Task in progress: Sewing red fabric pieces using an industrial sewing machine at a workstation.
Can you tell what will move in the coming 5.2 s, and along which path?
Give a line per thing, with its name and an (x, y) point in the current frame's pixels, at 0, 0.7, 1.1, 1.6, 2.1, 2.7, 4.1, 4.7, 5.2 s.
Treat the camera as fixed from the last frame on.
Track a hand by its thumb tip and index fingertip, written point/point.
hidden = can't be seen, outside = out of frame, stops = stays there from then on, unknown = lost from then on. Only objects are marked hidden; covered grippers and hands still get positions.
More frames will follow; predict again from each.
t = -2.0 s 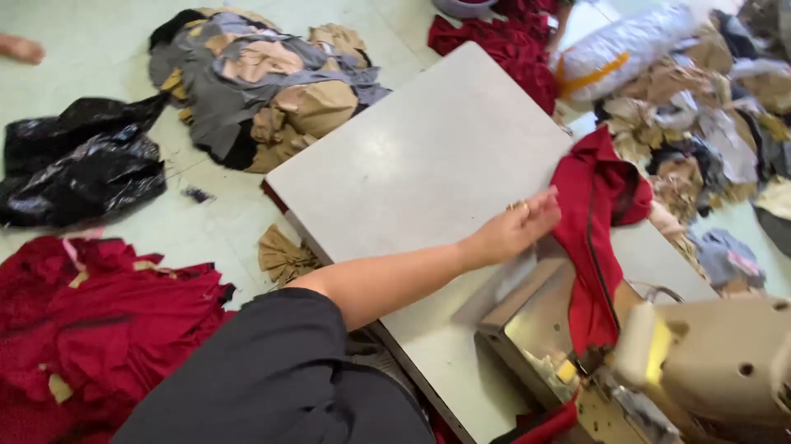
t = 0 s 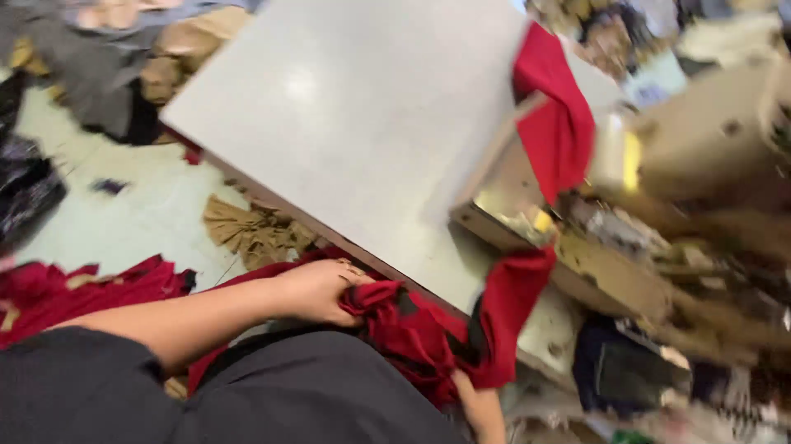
red fabric piece with black trim: (501, 314) (760, 398) (700, 330) (555, 227) (482, 204) (492, 182) (465, 229) (518, 239) (524, 250)
red fabric piece with black trim: (402, 327) (487, 323) (531, 361) hidden hidden (501, 280) hidden hidden hidden
left hand: (356, 314)/(376, 297) (473, 357)/(512, 300) (536, 359)/(509, 356) (472, 271)/(480, 262) (449, 160)/(451, 158) (473, 144)/(474, 156) (399, 228)/(403, 219) (473, 229)/(485, 222) (476, 271)/(472, 257)
right hand: (448, 370)/(463, 352) outside (688, 354)/(762, 337) (510, 275)/(538, 260) (508, 251)/(502, 249) (528, 300)/(522, 236) (478, 273)/(475, 234) (483, 280)/(510, 276) (461, 290)/(457, 266)

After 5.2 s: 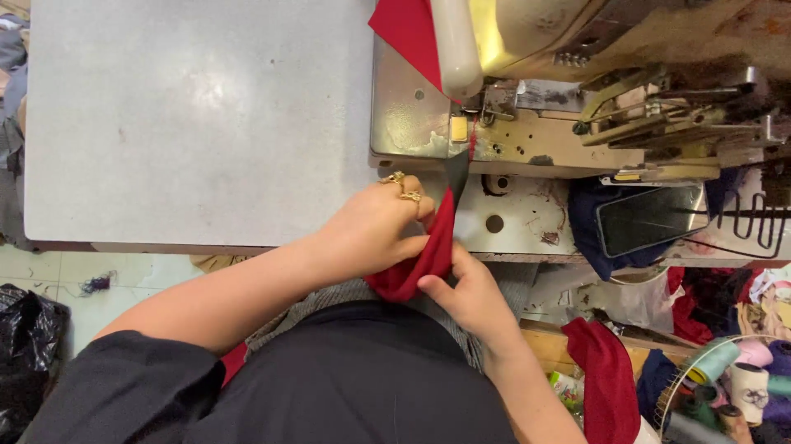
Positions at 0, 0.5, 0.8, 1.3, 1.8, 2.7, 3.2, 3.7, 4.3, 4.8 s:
red fabric piece with black trim: (423, 253) (385, 163) (394, 189) (429, 192) (428, 194) (437, 192) (455, 188) (454, 194) (458, 189) (458, 134)
left hand: (434, 244)/(424, 231) (382, 87)/(391, 55) (424, 97)/(403, 110) (457, 140)/(461, 99) (474, 129)/(474, 114) (479, 122)/(474, 116) (452, 152)/(481, 121) (467, 160)/(482, 126) (481, 155)/(482, 108) (472, 205)/(469, 140)
right hand: (427, 271)/(419, 242) (443, 212)/(438, 184) (431, 196)/(433, 204) (492, 213)/(475, 190) (467, 220)/(442, 219) (469, 197)/(464, 224) (469, 201)/(462, 227) (470, 190)/(463, 208) (476, 170)/(457, 185) (468, 190)/(477, 184)

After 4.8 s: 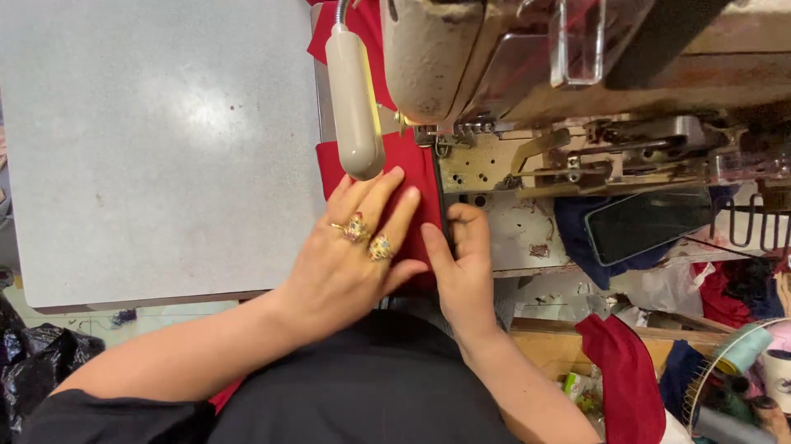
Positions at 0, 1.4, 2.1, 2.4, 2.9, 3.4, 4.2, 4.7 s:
red fabric piece with black trim: (408, 179) (402, 202) (411, 197) (403, 190) (391, 194) (403, 166) (399, 173) (311, 80)
left hand: (424, 256)/(411, 191) (398, 209)/(386, 133) (427, 256)/(409, 179) (406, 202)/(398, 132) (386, 158)/(397, 106) (419, 267)/(414, 179) (399, 188)/(397, 111) (370, 112)/(347, 41)
right hand: (430, 230)/(440, 221) (432, 280)/(417, 276) (435, 274)/(437, 288) (441, 255)/(437, 285) (429, 228)/(433, 219) (431, 286)/(420, 296) (437, 240)/(433, 215) (441, 203)/(425, 179)

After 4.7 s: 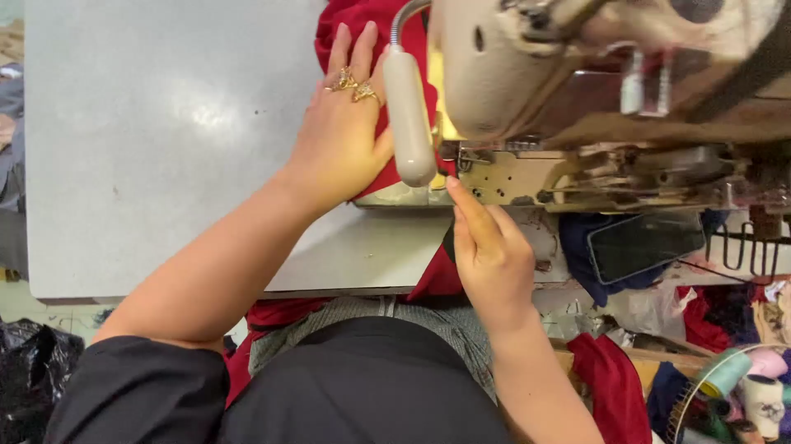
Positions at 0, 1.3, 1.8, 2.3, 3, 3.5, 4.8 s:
red fabric piece with black trim: (365, 86) (326, 123) (353, 96) stops
red fabric piece with black trim: (438, 274) (439, 264) (447, 255) (417, 313) (427, 280) (410, 250) (414, 247)
left hand: (404, 120)/(388, 53) (275, 29)/(300, 41) (285, 20)/(284, 9) (412, 253)/(423, 241) (439, 295)/(415, 301) (432, 194)/(410, 174) (448, 176)/(446, 176)
right hand: (464, 209)/(453, 186) (470, 249)/(474, 233) (466, 267)/(478, 253) (438, 340)/(419, 309) (471, 245)/(446, 248) (461, 251)/(463, 234) (442, 234)/(444, 255)

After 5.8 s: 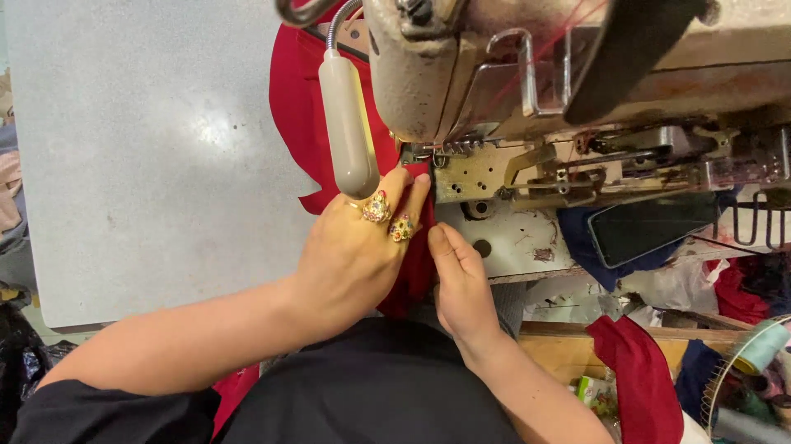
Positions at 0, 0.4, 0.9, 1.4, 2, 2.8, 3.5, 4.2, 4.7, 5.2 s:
red fabric piece with black trim: (414, 253) (411, 258) (407, 257) (403, 263) (403, 198) (394, 223) (404, 212) (390, 195) (400, 184) (406, 183)
left hand: (396, 216)/(422, 173) (395, 186)/(417, 162) (427, 207)/(422, 165) (419, 209)/(424, 166) (425, 276)/(404, 205) (363, 171)/(375, 123) (404, 243)/(390, 172) (343, 120)/(352, 69) (426, 264)/(406, 192) (410, 243)/(400, 186)
right hand: (435, 228)/(428, 257) (440, 216)/(429, 246) (433, 220)/(426, 253) (434, 223)/(430, 251) (434, 243)/(445, 223) (438, 265)/(441, 292) (446, 302)/(445, 312) (426, 256)/(437, 231) (436, 289)/(445, 263) (445, 273)/(447, 258)

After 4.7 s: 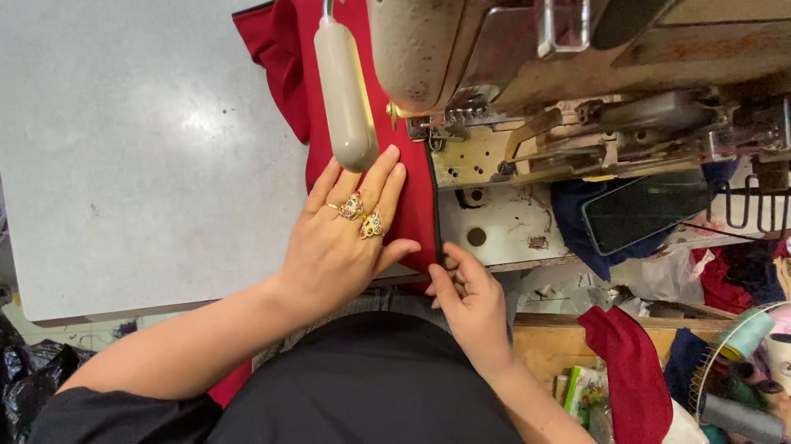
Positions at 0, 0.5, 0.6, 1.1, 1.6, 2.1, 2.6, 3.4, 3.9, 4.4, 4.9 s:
red fabric piece with black trim: (395, 166) (402, 165) (405, 171) (393, 155) (318, 64) (339, 85) stops
red fabric piece with black trim: hidden hidden hidden (423, 259) (423, 259) (423, 259) (417, 243) (240, 303) (157, 256) (362, 355) (404, 270)
red fabric piece with black trim: hidden hidden hidden hidden hidden hidden hidden (394, 355) (621, 371) hidden hidden
left hand: (424, 243)/(403, 169) (408, 223)/(397, 163) (402, 213)/(393, 155) (378, 163)/(382, 103) (347, 78)/(334, 14) (254, 75)/(265, 73) (186, 16)/(214, 4) (178, 303)/(269, 279) (3, 252)/(66, 195) outside/(377, 420) (409, 328)/(393, 263)
right hand: (433, 272)/(442, 246) (442, 255)/(444, 240) (440, 253)/(447, 226) (436, 216)/(428, 192) (430, 195)/(420, 165) (462, 229)/(464, 201) (443, 259)/(456, 227) (393, 410)/(364, 346) outside/(488, 403) (450, 312)/(420, 266) (409, 298)/(417, 246)

